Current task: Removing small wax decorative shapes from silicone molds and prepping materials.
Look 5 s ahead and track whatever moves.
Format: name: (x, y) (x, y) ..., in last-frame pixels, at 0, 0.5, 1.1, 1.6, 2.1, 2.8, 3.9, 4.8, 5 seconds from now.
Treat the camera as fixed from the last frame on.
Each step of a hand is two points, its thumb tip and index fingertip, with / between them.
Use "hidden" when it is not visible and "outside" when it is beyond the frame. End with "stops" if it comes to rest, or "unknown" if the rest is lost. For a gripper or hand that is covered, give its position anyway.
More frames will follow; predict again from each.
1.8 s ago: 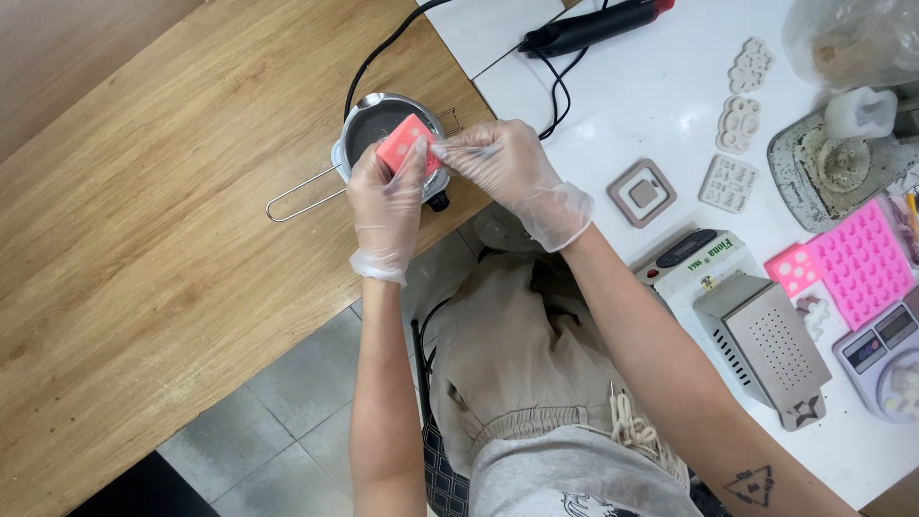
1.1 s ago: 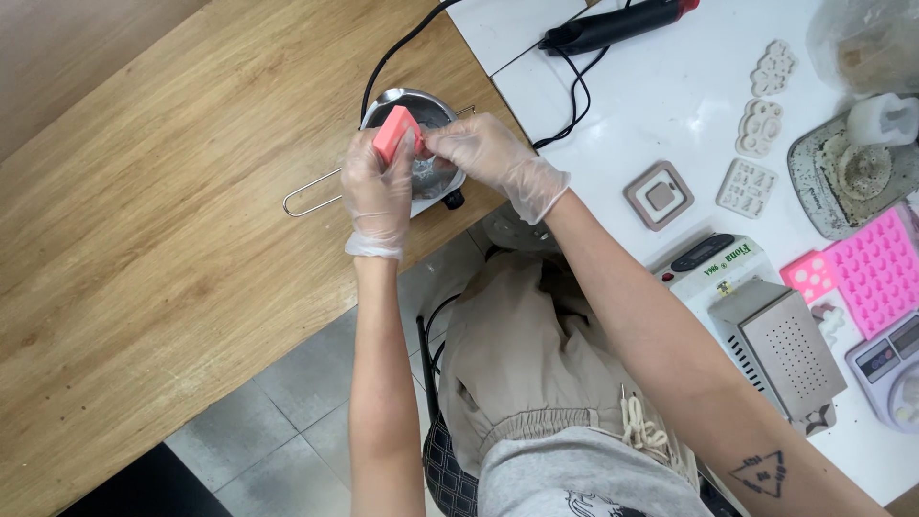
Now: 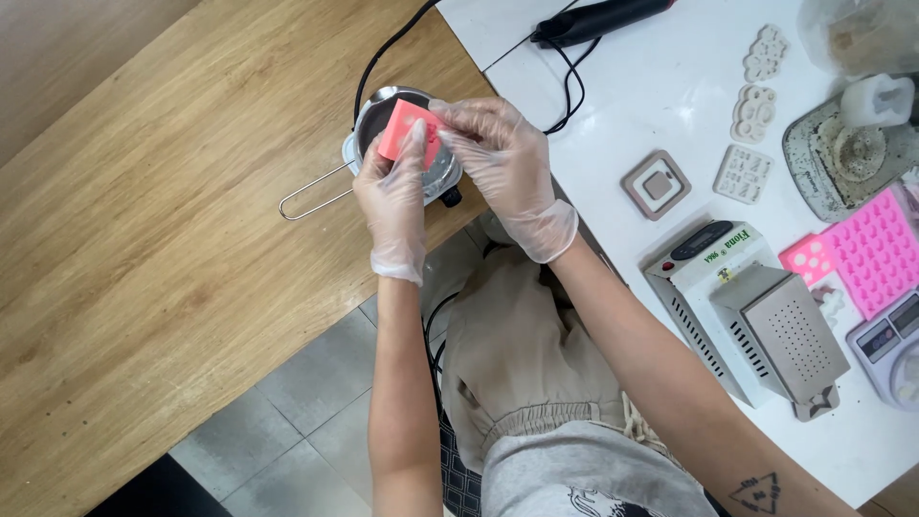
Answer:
coral-pink square silicone mold: (411, 134) (387, 135) (378, 140) (390, 147) (389, 150) (403, 144) (396, 119) (406, 121) (410, 119)
left hand: (420, 134)/(414, 126) (391, 125)/(380, 125) (386, 135)/(366, 130) (405, 146)/(382, 140) (400, 144)/(378, 138) (406, 138)/(397, 139) (411, 119)/(396, 116) (423, 124)/(413, 120) (419, 124)/(414, 113)
right hand: (440, 141)/(442, 113) (420, 131)/(410, 112) (404, 135)/(399, 114) (410, 141)/(410, 129) (416, 142)/(409, 137) (429, 140)/(428, 142) (418, 130)/(419, 112) (433, 124)/(431, 111) (443, 130)/(435, 115)

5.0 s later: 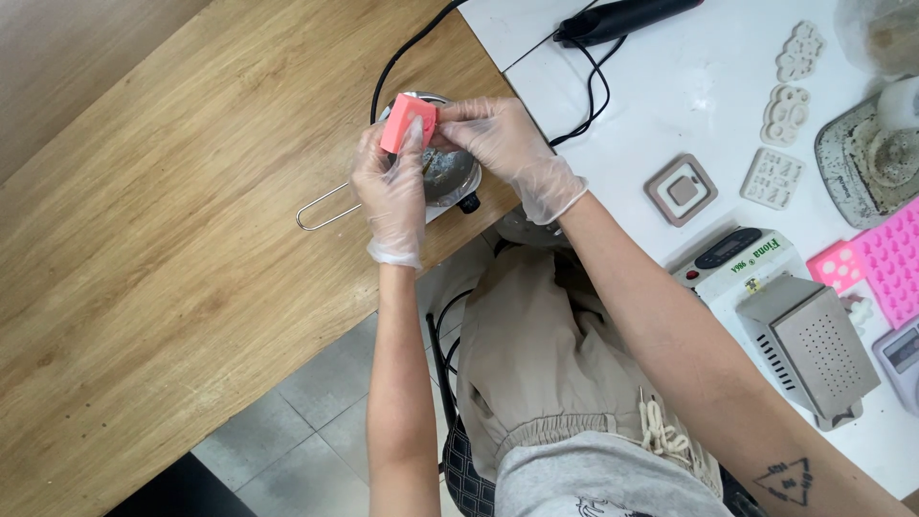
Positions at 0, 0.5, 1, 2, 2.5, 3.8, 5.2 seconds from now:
coral-pink square silicone mold: (409, 125) (408, 122) (427, 134) (429, 149) (427, 145) (416, 142) outside
left hand: (418, 130)/(413, 119) (418, 125)/(407, 118) (427, 127)/(399, 125) (411, 130)/(419, 138) (418, 130)/(421, 134) (395, 131)/(402, 128) outside
right hand: (443, 134)/(434, 119) (431, 144)/(428, 120) (438, 142)/(440, 107) (435, 145)/(429, 138) (432, 139)/(428, 130) (434, 140)/(426, 99) outside

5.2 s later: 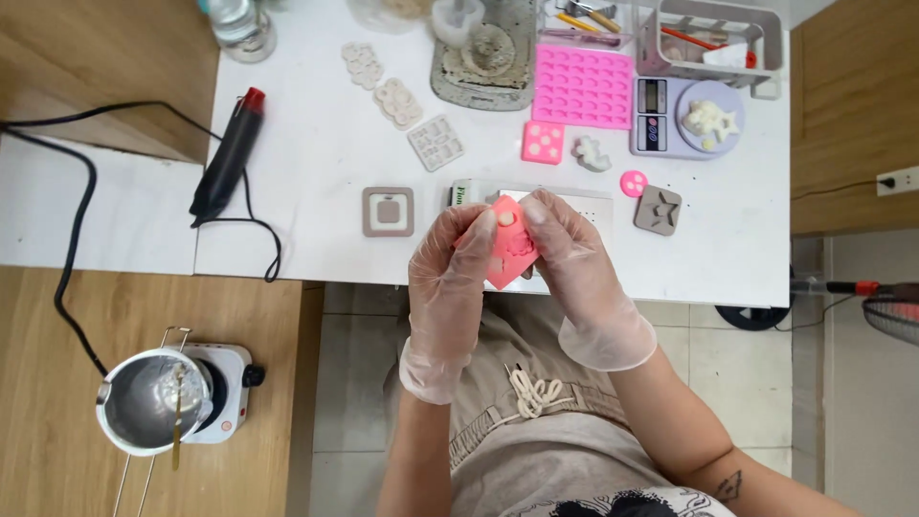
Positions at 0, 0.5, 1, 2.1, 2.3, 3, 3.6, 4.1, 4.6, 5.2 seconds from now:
coral-pink square silicone mold: (507, 243) (573, 243) (584, 246) (591, 234) (591, 236) (590, 238) (591, 231) (590, 232) (597, 229) (528, 245)
small round wax flower: (505, 218) (587, 213) hidden (647, 218) (626, 222) (612, 229) (608, 226) (605, 224) (613, 225) (737, 152)
left hand: (490, 214)/(501, 221) (565, 213)/(580, 224) (576, 217)/(587, 242) (580, 202)/(585, 227) (584, 203)/(589, 228) (576, 207)/(581, 230) (583, 200)/(589, 222) (580, 202)/(586, 221) (581, 203)/(588, 224) (523, 220)/(528, 241)
right hand: (529, 209)/(521, 233) (569, 229)/(587, 203) (581, 218)/(588, 218) (614, 222)/(642, 214) (598, 230)/(623, 214) (593, 234)/(604, 211) (598, 224)/(606, 212) (587, 228)/(604, 206) (593, 228)/(608, 213) (727, 159)/(731, 158)

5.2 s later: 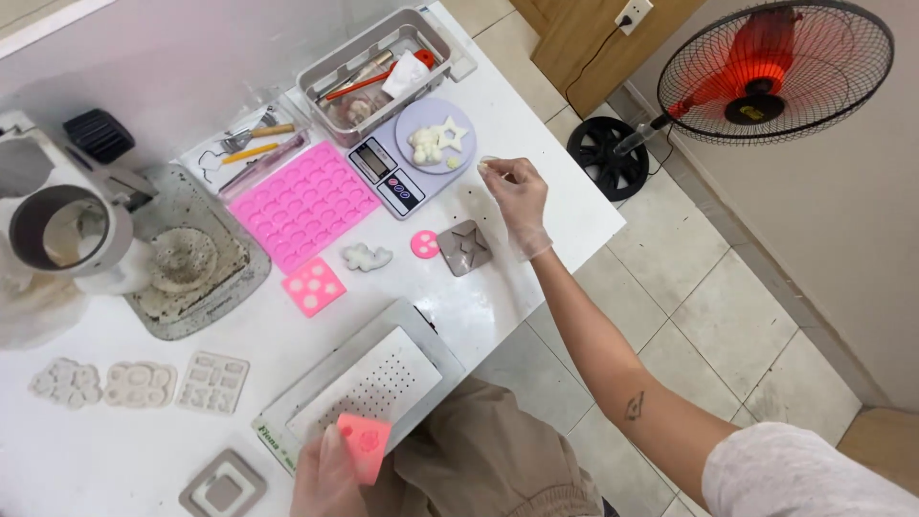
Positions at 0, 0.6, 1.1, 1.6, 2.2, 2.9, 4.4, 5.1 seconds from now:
coral-pink square silicone mold: (362, 447) (357, 455) (366, 458) (364, 465) (364, 460) (368, 409) outside outside
small round wax flower: (482, 167) (459, 162) stops
white wax star: (451, 135) (451, 135) (451, 135) (451, 135) (448, 131) (424, 117) stops
left hand: (332, 433)/(361, 435) (331, 441)/(349, 447) (338, 443)/(361, 448) (338, 451)/(364, 457) (343, 446)/(363, 451) (329, 411)/(352, 396) outside outside
right hand: (481, 172)/(485, 165) (460, 169)/(461, 158) (457, 169)/(457, 155) (474, 161)/(474, 137) (461, 153)/(446, 106) (483, 151)/(487, 130) outside outside

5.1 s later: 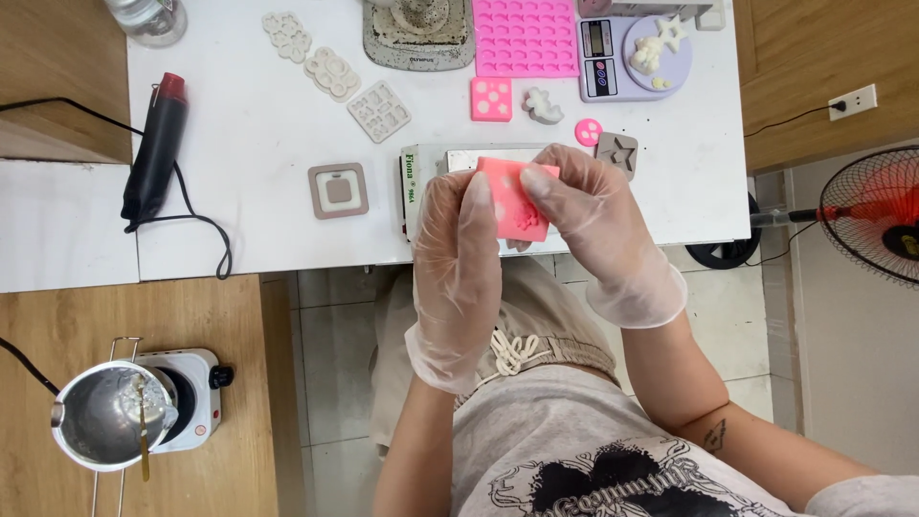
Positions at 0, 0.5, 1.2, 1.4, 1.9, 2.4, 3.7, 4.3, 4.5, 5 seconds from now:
coral-pink square silicone mold: (515, 200) (495, 184) (495, 190) (502, 192) (515, 208) (520, 211) (511, 212) (504, 215) (505, 217) (512, 221)
small teardrop wax piece: (505, 182) (508, 181) (512, 180) (518, 187) (536, 197) (538, 201) (525, 196) (516, 200) (516, 203) (522, 208)
left hand: (485, 188)/(509, 196) (499, 170)/(491, 182) (500, 166)/(501, 197) (516, 165)/(506, 196) (538, 178)/(520, 201) (534, 176)/(526, 203) (501, 167)/(510, 198) (488, 174)/(495, 194) (486, 174)/(493, 192) (498, 179)/(502, 193)
right hand: (511, 172)/(524, 208) (524, 161)/(521, 188) (525, 165)/(521, 197) (529, 165)/(526, 198) (546, 165)/(531, 200) (552, 168)/(539, 207) (544, 169)/(525, 197) (527, 184)/(519, 207) (520, 189)/(518, 207) (525, 211)/(535, 214)

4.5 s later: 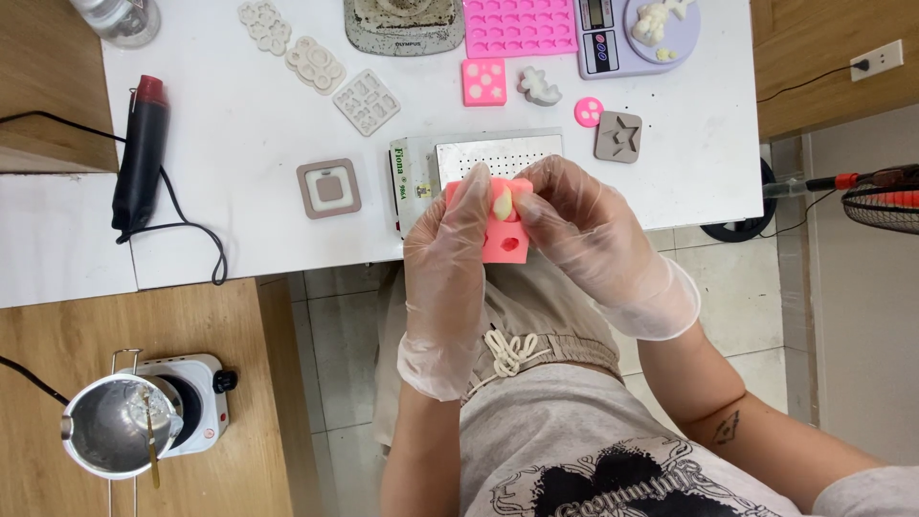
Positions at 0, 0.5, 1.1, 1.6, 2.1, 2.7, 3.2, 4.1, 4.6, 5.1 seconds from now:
coral-pink square silicone mold: (491, 221) (499, 224) (501, 225) (502, 218) (506, 219) (522, 209) (552, 184) (563, 170) (579, 156) (450, 240)
small teardrop wax piece: (503, 205) (509, 210) (507, 209) (513, 198) (524, 195) (548, 182) (585, 156) (584, 151) (641, 121) (685, 54)
left hand: (470, 175)/(478, 194) (483, 179)/(489, 193) (485, 180)/(490, 186) (503, 174)/(506, 206) (509, 188)/(508, 211) (525, 171)/(531, 212) (559, 138)/(559, 181) (565, 124)/(566, 162) (581, 128)/(583, 151) (446, 214)/(453, 231)
right hand: (505, 192)/(504, 211) (513, 214)/(524, 216) (512, 217)/(520, 214) (506, 219)/(533, 141) (529, 214)/(534, 181) (534, 184)/(543, 164) (572, 157)/(579, 153) (575, 154)/(591, 134) (634, 130)/(649, 121) (684, 62)/(688, 56)

